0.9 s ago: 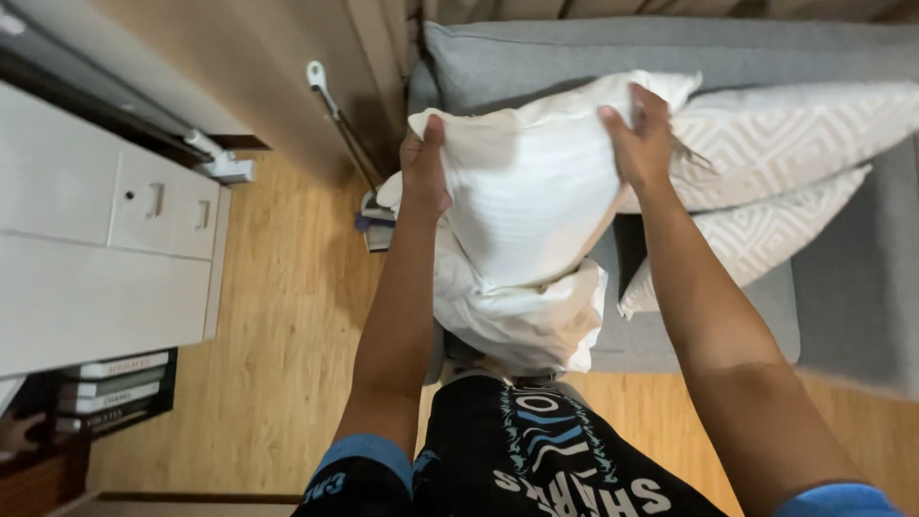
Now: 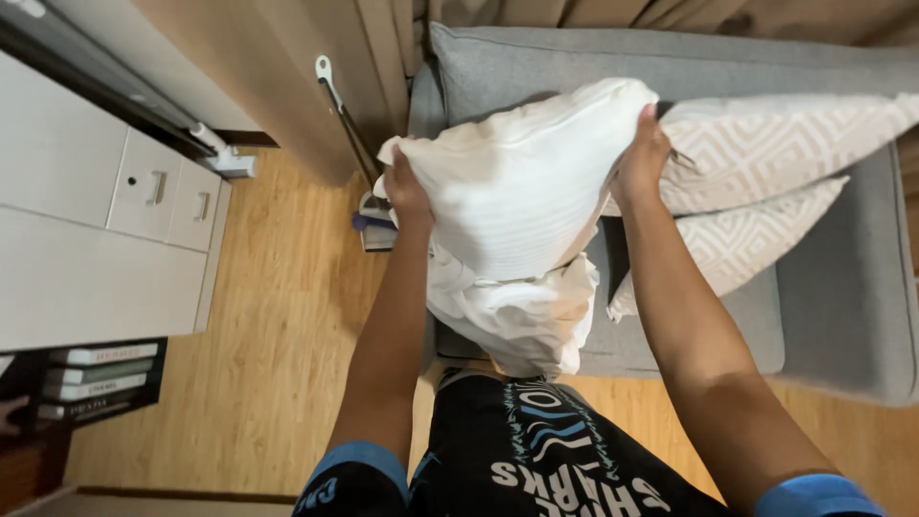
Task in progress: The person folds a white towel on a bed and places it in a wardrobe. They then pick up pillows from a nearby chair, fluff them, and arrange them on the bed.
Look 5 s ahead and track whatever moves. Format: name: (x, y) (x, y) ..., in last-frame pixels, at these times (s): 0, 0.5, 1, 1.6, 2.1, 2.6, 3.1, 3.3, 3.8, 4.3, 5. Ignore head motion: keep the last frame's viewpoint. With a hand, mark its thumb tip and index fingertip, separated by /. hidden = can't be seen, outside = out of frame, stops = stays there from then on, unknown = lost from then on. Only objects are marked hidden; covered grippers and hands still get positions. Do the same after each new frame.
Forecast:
white striped pillow: (517, 184) (554, 179) (607, 137) (789, 347) outside outside outside outside outside outside outside
left hand: (398, 136)/(415, 143) (459, 209)/(442, 218) (514, 154)/(502, 108) (707, 244)/(708, 231) outside outside outside outside outside outside outside
right hand: (649, 101)/(626, 110) (715, 122)/(680, 101) (841, 156)/(826, 95) outside outside outside outside outside outside outside outside

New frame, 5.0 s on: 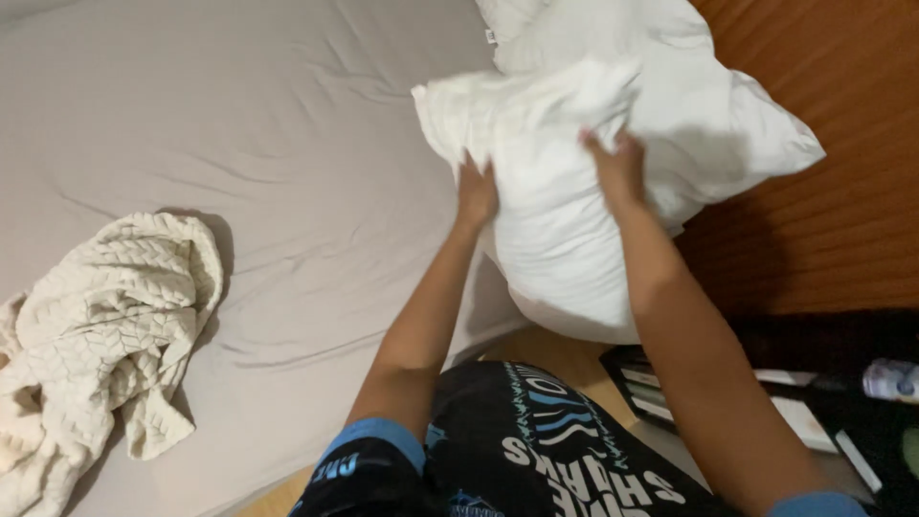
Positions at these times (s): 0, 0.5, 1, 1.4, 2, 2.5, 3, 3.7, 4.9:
white striped pillow: (553, 194) (560, 159) (570, 153) (573, 136) (522, 45) (511, 45) (497, 34) outside outside
left hand: (489, 156)/(465, 150) (545, 205)/(520, 190) (593, 154)/(559, 146) (550, 145)/(544, 149) (521, 63)/(512, 62) (534, 78)/(519, 80) (495, 75)/(493, 73) outside (464, 18)/(442, 25)
right hand: (571, 129)/(607, 133) (537, 153)/(535, 148) (576, 134)/(583, 125) (564, 98)/(568, 109) (502, 26)/(505, 24) (488, 4)/outside outside outside outside

